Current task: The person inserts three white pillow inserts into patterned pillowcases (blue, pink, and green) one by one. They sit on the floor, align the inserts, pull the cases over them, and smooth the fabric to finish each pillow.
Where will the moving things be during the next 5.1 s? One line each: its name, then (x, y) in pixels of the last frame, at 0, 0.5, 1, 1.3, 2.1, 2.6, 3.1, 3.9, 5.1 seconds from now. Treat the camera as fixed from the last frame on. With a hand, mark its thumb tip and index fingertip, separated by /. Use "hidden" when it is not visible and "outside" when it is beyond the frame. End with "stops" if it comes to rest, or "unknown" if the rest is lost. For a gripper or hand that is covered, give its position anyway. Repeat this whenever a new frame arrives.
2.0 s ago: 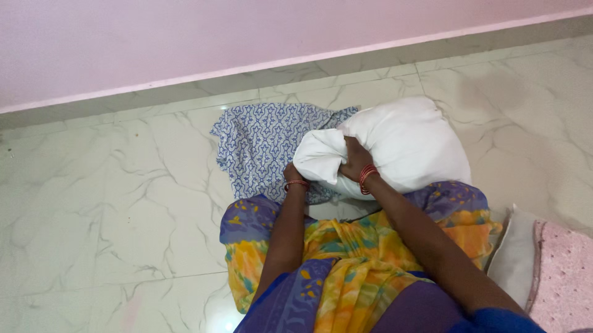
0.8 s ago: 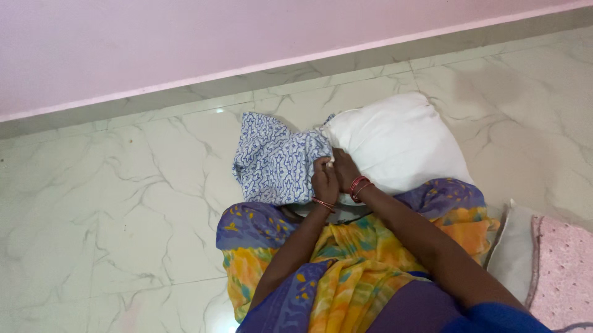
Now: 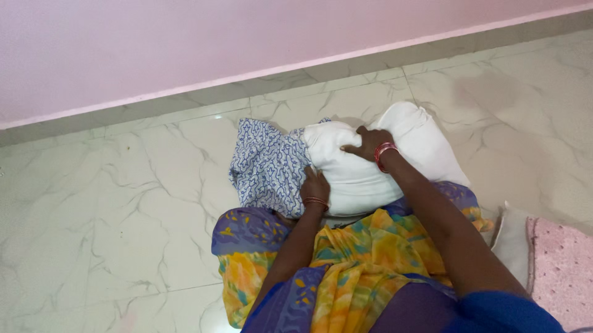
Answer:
white pillow insert: (378, 165) (368, 169) (372, 173) (370, 175) (372, 169) (378, 145) (363, 129) (332, 158) (335, 220)
blue and white patterned pillowcase: (271, 166) (257, 164) (258, 166) (257, 167) (275, 169) (292, 156) (287, 139) (254, 102) (262, 152)
left hand: (321, 172)/(310, 169) (290, 155)/(281, 143) (290, 160)/(289, 147) (293, 162)/(289, 153) (343, 157)/(342, 154) (367, 163)/(365, 159) (335, 190)/(334, 192) (284, 153)/(258, 146) (322, 215)/(329, 199)
right hand: (343, 149)/(361, 132) (351, 199)/(351, 164) (355, 212)/(355, 168) (357, 207)/(358, 162) (350, 200)/(350, 184) (336, 164)/(342, 141) (354, 186)/(364, 146) (342, 139)/(352, 140) (293, 192)/(285, 172)

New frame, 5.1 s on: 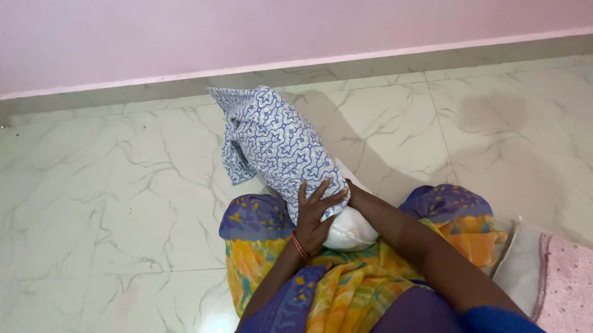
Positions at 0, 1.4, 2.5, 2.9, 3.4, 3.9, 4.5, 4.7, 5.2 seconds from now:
white pillow insert: (347, 220) (367, 174) (356, 186) (343, 195) (338, 204) (345, 201) (360, 181) (362, 174) (389, 183)
blue and white patterned pillowcase: (281, 146) (323, 118) (306, 118) (313, 118) (324, 133) (339, 131) (350, 118) (352, 113) (356, 125)
left hand: (336, 213)/(345, 198) (329, 196)/(327, 195) (350, 175)/(340, 145) (340, 147)/(332, 132) (346, 145)/(340, 133) (330, 167)/(333, 170) (318, 163)/(309, 157) (321, 177)/(313, 170) (341, 201)/(337, 202)
right hand: (306, 189)/(300, 169) (366, 170)/(361, 171) (361, 140)/(365, 143) (360, 169)/(370, 176) (375, 198)/(383, 205) (350, 224)/(341, 217) (352, 212)/(345, 201) (360, 195)/(354, 190) (347, 193)/(341, 179)

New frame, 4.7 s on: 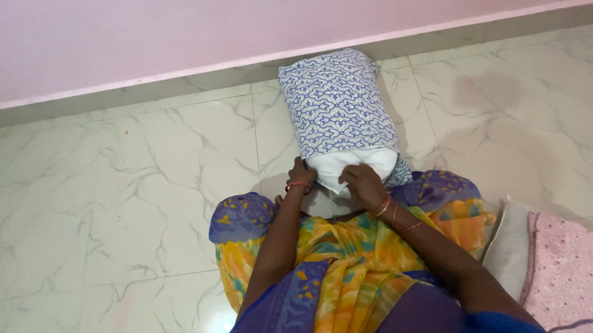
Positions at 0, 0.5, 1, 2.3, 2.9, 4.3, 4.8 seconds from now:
white pillow insert: (350, 166) (378, 173) (377, 164) (359, 161) hidden hidden hidden
blue and white patterned pillowcase: (337, 105) (343, 117) (342, 119) (333, 120) (312, 144) (325, 152) (325, 152)
left hand: (311, 172)/(303, 165) (333, 194)/(329, 196) (339, 200)/(338, 200) (333, 167)/(317, 157) (320, 156)/(322, 157) (318, 149)/(296, 131) (319, 146)/(296, 129)
right hand: (350, 187)/(343, 182) (338, 186)/(330, 172) (325, 163)/(322, 151) (376, 149)/(386, 129) (358, 175)/(355, 176) (359, 160)/(376, 133) (463, 203)/(463, 182)

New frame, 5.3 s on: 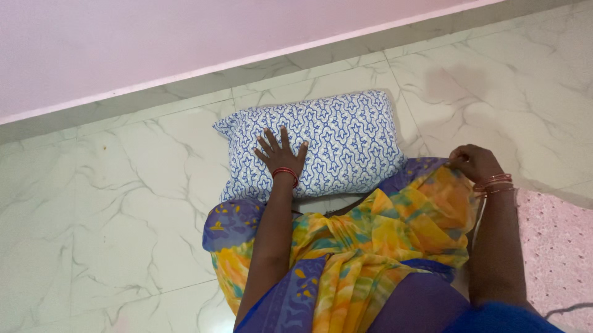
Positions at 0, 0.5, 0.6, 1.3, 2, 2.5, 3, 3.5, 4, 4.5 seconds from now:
left hand: (306, 144)/(281, 127) (303, 147)/(283, 128) (302, 145)/(283, 126) (315, 147)/(293, 128) (264, 136)/(232, 155) (264, 133)/(262, 133) (291, 142)/(268, 128) (302, 142)/(279, 125) unknown
right hand: (447, 163)/(452, 160) (301, 180)/(303, 151) (297, 178)/(302, 149) (331, 140)/(350, 118) (333, 142)/(350, 117) (345, 139)/(364, 117) (322, 166)/(332, 137) (309, 180)/(316, 151) (360, 123)/(387, 123) (332, 139)/(353, 117)

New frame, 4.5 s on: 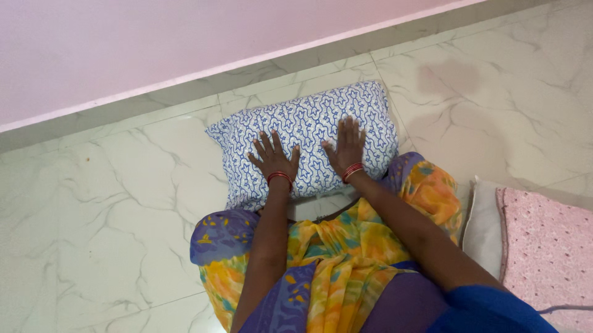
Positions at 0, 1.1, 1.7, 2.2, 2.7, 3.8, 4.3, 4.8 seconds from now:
left hand: (297, 148)/(271, 132) (297, 149)/(273, 132) (294, 146)/(270, 129) (294, 146)/(270, 130) (259, 146)/(236, 145) (247, 150)/(241, 166) (249, 150)/(239, 165) (252, 143)/(231, 137)
right hand: (324, 143)/(343, 121) (353, 116)/(375, 108) (300, 179)/(306, 150) (309, 158)/(324, 131) (324, 145)/(346, 122) (286, 206)/(278, 179) (346, 116)/(367, 101) (332, 150)/(345, 124)

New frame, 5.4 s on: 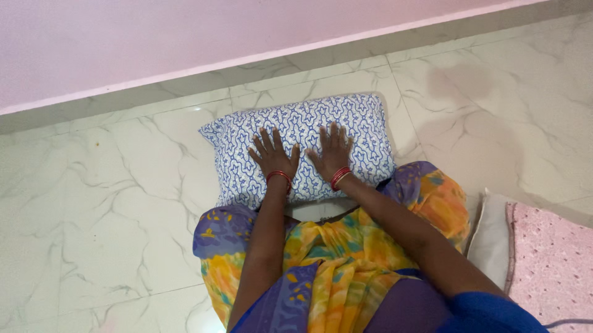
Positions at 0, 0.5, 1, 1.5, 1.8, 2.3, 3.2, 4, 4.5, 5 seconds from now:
blue and white patterned pillowcase: (302, 150) (302, 150) (302, 150) (302, 150) (302, 150) (302, 150) (316, 141) (494, 115) (588, 147) (588, 147)
left hand: (296, 147)/(272, 130) (295, 146)/(272, 129) (295, 146)/(272, 130) (293, 143)/(273, 127) (293, 143)/(272, 128) (276, 139)/(247, 132) (261, 140)/(238, 151) (254, 147)/(254, 147) (259, 147)/(259, 149) (262, 148)/(262, 150)
right hand: (307, 152)/(323, 127) (304, 135)/(318, 112) (351, 132)/(373, 119) (295, 190)/(297, 162) (305, 157)/(317, 129) (340, 139)/(364, 120) (295, 202)/(280, 187) (488, 151)/(490, 134) (522, 222)/(532, 221) (488, 225)/(498, 221)

